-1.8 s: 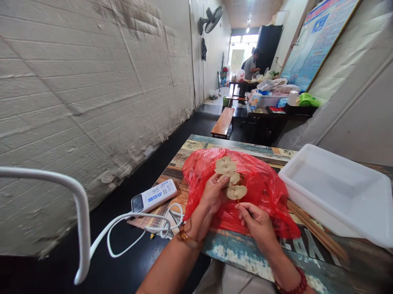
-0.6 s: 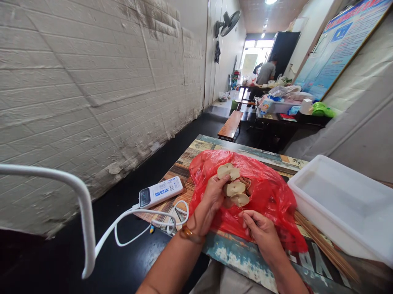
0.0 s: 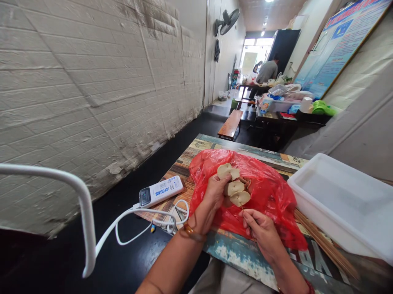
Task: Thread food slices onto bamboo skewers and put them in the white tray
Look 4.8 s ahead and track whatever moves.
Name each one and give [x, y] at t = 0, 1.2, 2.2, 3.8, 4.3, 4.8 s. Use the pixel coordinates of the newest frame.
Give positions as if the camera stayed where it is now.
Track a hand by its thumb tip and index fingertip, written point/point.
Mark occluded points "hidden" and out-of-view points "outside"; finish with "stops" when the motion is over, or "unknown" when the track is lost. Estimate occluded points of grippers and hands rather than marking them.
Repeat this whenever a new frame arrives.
bamboo skewer loaded with pale slices: [235, 186] [231, 188] [230, 191] [242, 181] [238, 184] [237, 185]
left hand: [233, 174]/[234, 175] [225, 170]/[228, 173] [225, 172]/[227, 173] [238, 176]/[241, 176] stops

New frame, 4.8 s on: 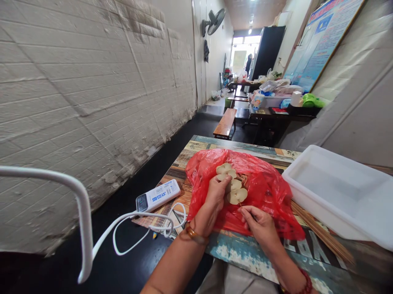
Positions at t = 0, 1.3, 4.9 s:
bamboo skewer loaded with pale slices: [233, 184] [237, 180] [314, 163]
left hand: [232, 176]/[232, 177] [237, 180]/[238, 178] [231, 171]/[239, 169]

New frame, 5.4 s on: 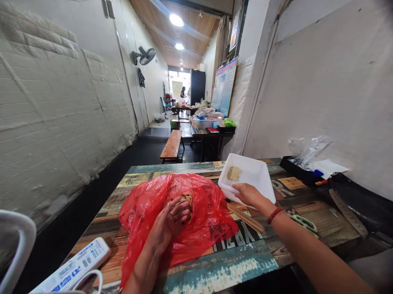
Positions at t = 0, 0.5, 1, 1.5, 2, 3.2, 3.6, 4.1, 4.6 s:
bundle of bamboo skewers: [246, 218] [246, 218] [246, 218] [236, 213] [245, 217] [234, 233] [234, 238] [242, 235] [243, 212]
single bamboo skewer: hidden hidden hidden hidden hidden hidden hidden [225, 271] [196, 239]
left hand: [173, 203]/[182, 198] [175, 203]/[182, 199] [178, 204]/[185, 201] [176, 207]/[184, 203] [179, 209]/[184, 204] [217, 274]/[217, 284] [220, 277]/[215, 292] outside outside
right hand: [237, 195]/[233, 193] [263, 186]/[255, 184] [240, 191]/[236, 190] [239, 218]/[236, 210] [251, 225]/[252, 229] [222, 250]/[223, 244] [225, 250]/[225, 246] [235, 238]/[232, 244] [250, 231]/[249, 222]

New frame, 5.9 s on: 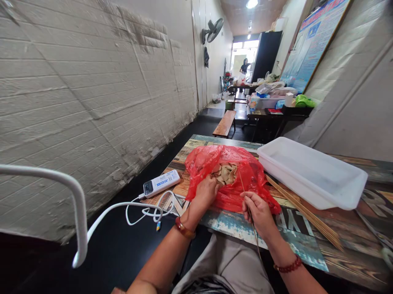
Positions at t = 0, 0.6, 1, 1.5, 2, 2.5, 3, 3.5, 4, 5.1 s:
single bamboo skewer: [250, 212] [251, 188] [252, 186] [246, 195] stops
pale oval food slice: hidden [222, 178] [231, 166] [229, 168] [227, 167] [227, 166] [230, 169] [229, 169] [230, 169] [233, 171]
left hand: [218, 185]/[217, 185] [225, 181]/[221, 182] [233, 168]/[230, 165] [228, 168]/[228, 167] [226, 167]/[226, 162] [226, 167]/[227, 162] [231, 172]/[231, 164] [231, 169]/[229, 164] [229, 169]/[228, 164] [230, 170]/[231, 169]
right hand: [244, 195]/[241, 196] [242, 180]/[239, 182] [243, 180]/[238, 178] [239, 184]/[234, 180] stops

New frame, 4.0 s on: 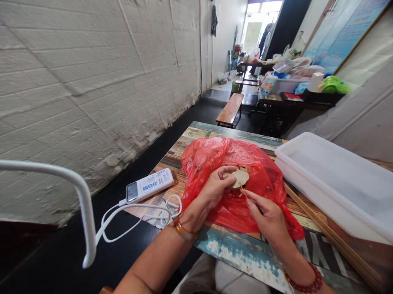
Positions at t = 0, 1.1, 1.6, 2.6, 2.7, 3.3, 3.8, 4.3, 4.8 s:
single bamboo skewer: [259, 217] [259, 217] [259, 218] [259, 225] [260, 225] [255, 221] [255, 221] [258, 219] [266, 218]
pale oval food slice: [239, 178] [244, 182] [242, 182] [244, 183] [244, 182] [239, 176] [239, 182] [244, 182] [252, 179]
left hand: [239, 180]/[237, 170] [241, 181]/[241, 177] [240, 181]/[239, 180] [243, 184]/[238, 186] [242, 181]/[240, 181] [237, 175]/[238, 180] [242, 181]/[241, 187] [233, 170]/[237, 170] [231, 175]/[235, 175]
right hand: [248, 201]/[241, 191] [248, 199]/[242, 191] [248, 200]/[242, 189] [246, 197]/[242, 199] [247, 198]/[243, 199] [243, 199]/[240, 200] [244, 199]/[241, 202] [248, 196]/[245, 199] [258, 193]/[253, 195]

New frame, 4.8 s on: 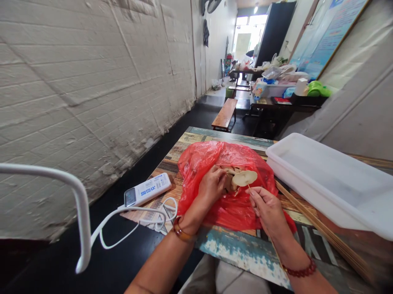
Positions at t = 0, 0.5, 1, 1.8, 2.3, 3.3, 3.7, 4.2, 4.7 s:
single bamboo skewer: [259, 214] [259, 213] [259, 212] [249, 215] [249, 215] [252, 215] [250, 215] stops
pale oval food slice: [245, 178] [245, 177] [245, 178] [234, 185] [235, 185] [237, 185] [236, 185] [234, 185] [233, 187]
left hand: [226, 176]/[230, 176] [230, 179]/[230, 179] [230, 178]/[227, 180] [227, 174]/[223, 172] [227, 174]/[224, 172] [234, 179]/[231, 178] [229, 175]/[226, 174] stops
right hand: [251, 191]/[247, 194] [251, 190]/[246, 192] [251, 190]/[247, 193] [240, 198]/[236, 201] [239, 198]/[236, 199] [241, 195]/[238, 199] [241, 196]/[237, 198] [240, 197]/[235, 199] [238, 199]/[234, 201]

